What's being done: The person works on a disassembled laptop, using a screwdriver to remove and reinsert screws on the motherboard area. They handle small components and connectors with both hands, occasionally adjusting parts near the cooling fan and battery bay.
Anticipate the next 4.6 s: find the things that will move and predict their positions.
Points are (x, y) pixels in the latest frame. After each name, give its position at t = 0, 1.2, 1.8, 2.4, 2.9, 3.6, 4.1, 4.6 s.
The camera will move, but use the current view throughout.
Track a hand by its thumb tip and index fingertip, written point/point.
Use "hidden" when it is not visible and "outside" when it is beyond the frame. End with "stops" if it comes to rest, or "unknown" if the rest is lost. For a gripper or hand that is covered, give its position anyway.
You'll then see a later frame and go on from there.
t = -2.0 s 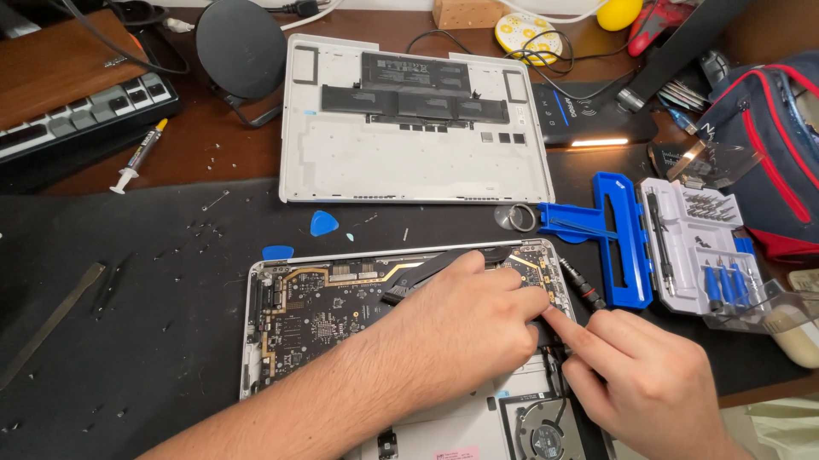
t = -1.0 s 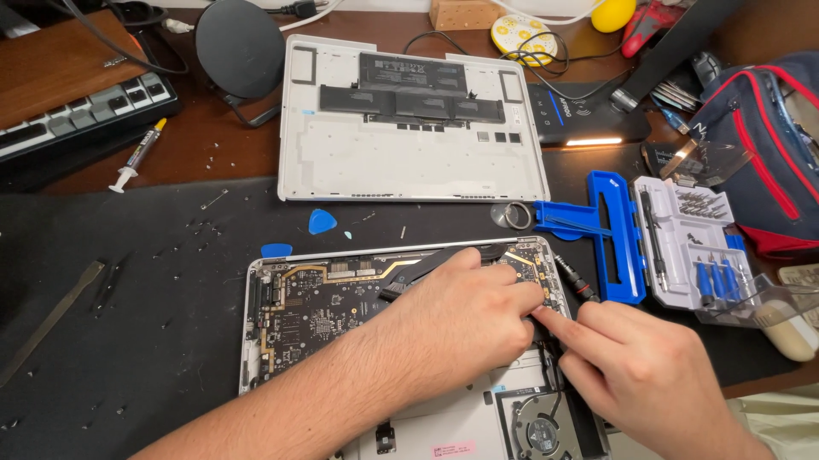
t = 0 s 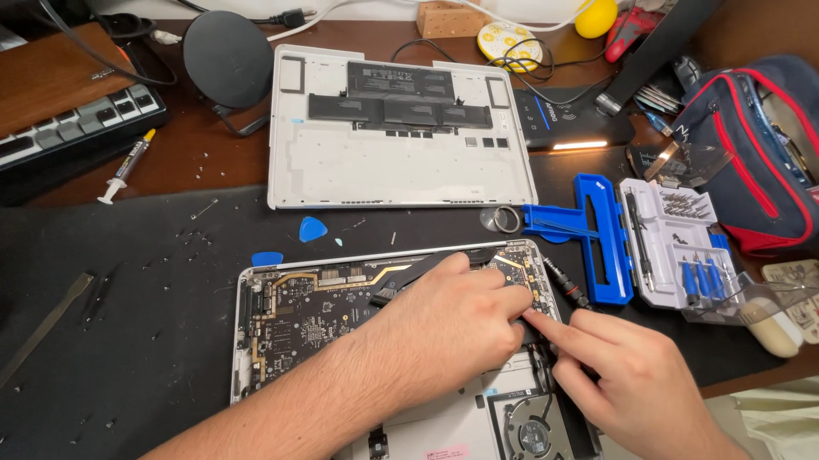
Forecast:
right hand: (566, 346)/(533, 313) (553, 335)/(532, 315) (570, 332)/(534, 307) (565, 328)/(533, 308) (556, 344)/(527, 313) stops

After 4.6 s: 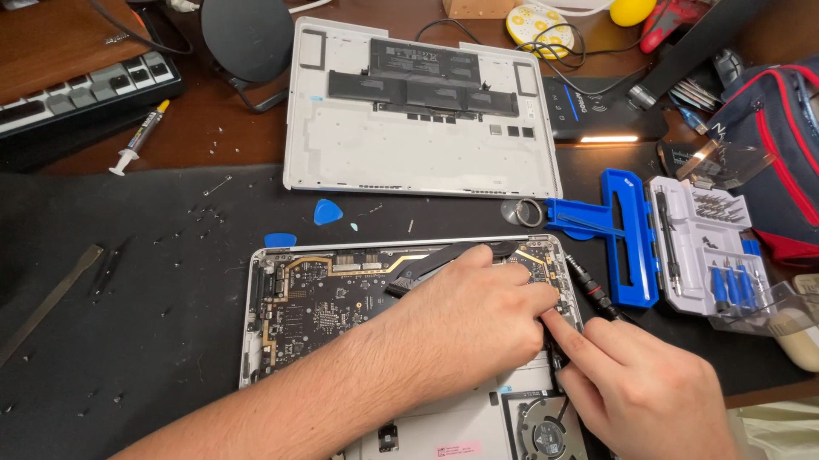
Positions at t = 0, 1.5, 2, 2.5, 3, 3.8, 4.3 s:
right hand: (580, 345)/(549, 310) (586, 333)/(549, 307) (587, 334)/(550, 308) (596, 334)/(558, 306) (585, 326)/(553, 306) (589, 332)/(553, 304) (588, 333)/(551, 307)

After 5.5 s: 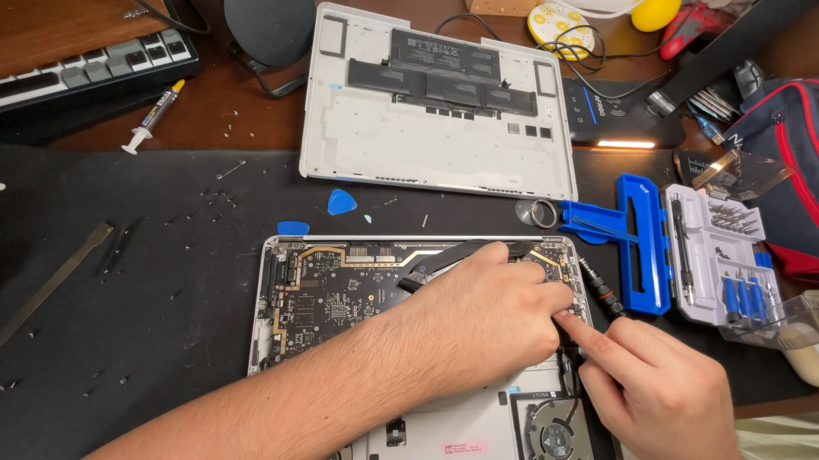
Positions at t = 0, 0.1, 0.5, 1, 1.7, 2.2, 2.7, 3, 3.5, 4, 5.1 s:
right hand: (601, 339)/(566, 310) (600, 339)/(565, 312) (594, 349)/(564, 313) (604, 345)/(567, 311) (591, 355)/(564, 312) (603, 344)/(568, 308) (602, 340)/(569, 311) (609, 337)/(574, 306) (605, 337)/(573, 314) (600, 339)/(567, 310) (586, 341)/(562, 317)

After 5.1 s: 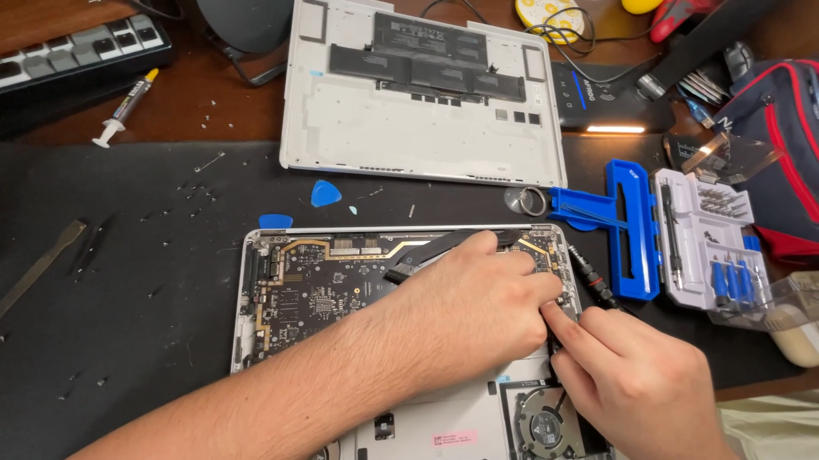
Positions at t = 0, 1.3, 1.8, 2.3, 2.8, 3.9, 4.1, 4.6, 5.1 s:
right hand: (573, 330)/(549, 306) (588, 326)/(556, 300) (574, 312)/(558, 294) (562, 311)/(558, 306) (560, 307)/(558, 306) (564, 314)/(554, 301) stops

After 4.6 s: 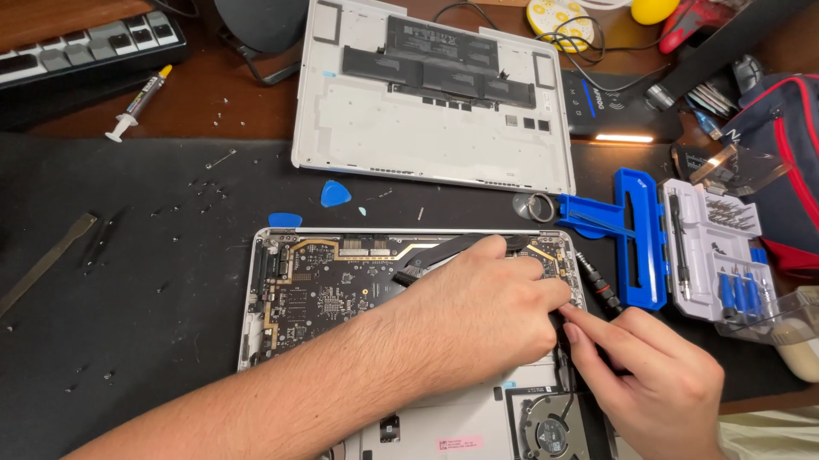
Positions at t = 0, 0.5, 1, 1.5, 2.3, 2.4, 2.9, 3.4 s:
left hand: (525, 330)/(510, 349) (523, 327)/(510, 352) (523, 326)/(510, 352) (525, 324)/(510, 352) (522, 327)/(509, 351) (523, 327)/(508, 348) (515, 287)/(512, 315) (525, 295)/(514, 322)

